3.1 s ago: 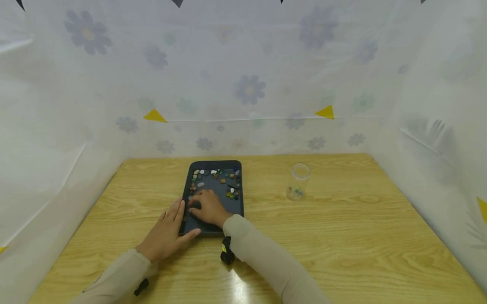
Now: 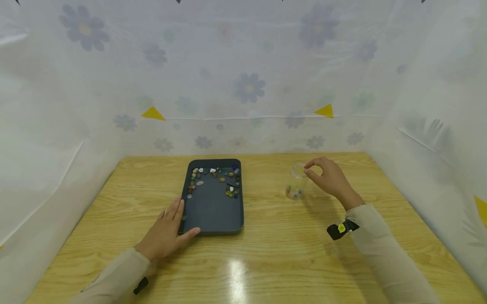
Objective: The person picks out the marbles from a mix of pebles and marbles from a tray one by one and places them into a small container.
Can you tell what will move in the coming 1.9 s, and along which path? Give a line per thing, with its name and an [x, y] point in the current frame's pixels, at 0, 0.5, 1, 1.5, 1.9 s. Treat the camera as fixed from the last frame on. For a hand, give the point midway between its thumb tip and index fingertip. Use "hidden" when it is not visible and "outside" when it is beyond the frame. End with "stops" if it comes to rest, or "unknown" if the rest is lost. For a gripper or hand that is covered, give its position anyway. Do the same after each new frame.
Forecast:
right hand: [307, 170] [304, 167] [281, 170] [267, 171] [247, 177]

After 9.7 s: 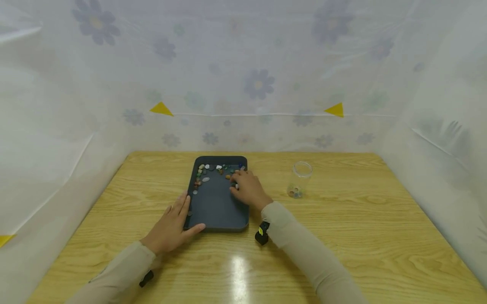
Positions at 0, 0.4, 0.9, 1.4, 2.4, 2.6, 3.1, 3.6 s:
yellow-green glass marble: hidden hidden hidden hidden [234, 185] [233, 184] [235, 179] [246, 167]
right hand: [232, 185] [235, 186] [236, 186] [237, 186] [235, 186] [234, 184] [236, 180] [249, 169]

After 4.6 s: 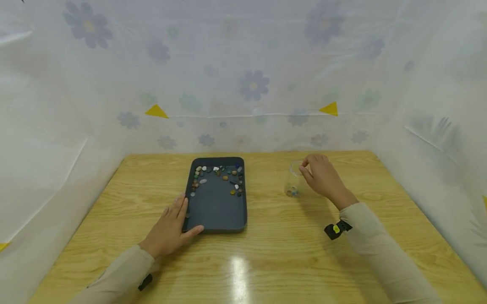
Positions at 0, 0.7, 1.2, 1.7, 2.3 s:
right hand: [304, 169] [304, 171] [304, 171] [299, 163] [269, 160]

